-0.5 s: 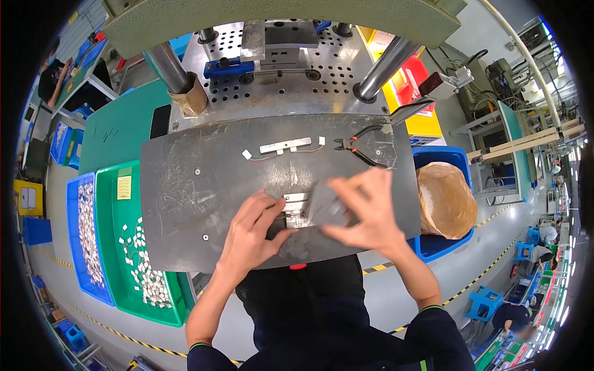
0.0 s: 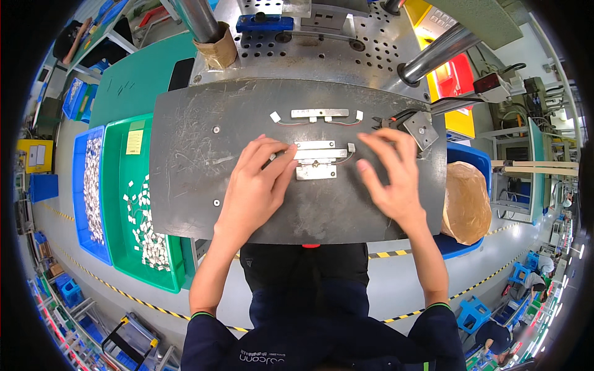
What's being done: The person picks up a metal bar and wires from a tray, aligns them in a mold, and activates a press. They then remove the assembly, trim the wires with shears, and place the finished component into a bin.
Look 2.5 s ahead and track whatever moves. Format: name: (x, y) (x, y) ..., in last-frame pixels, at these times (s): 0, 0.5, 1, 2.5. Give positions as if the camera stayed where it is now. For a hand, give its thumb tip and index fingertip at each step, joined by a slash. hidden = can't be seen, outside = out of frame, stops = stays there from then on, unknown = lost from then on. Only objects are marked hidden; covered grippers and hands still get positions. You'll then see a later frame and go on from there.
metal bar with wires and white connectors: (320, 154) (322, 158) (317, 197) (315, 200)
metal bar with wires and white connectors: (320, 113) (320, 113) (320, 113) (314, 157)
left hand: (294, 170)/(295, 149) (288, 168)/(297, 153) (287, 206)/(291, 197) (300, 172)/(307, 161)
right hand: (361, 164)/(363, 140) (345, 156)/(343, 145) (346, 202)/(343, 192) (337, 168)/(328, 154)

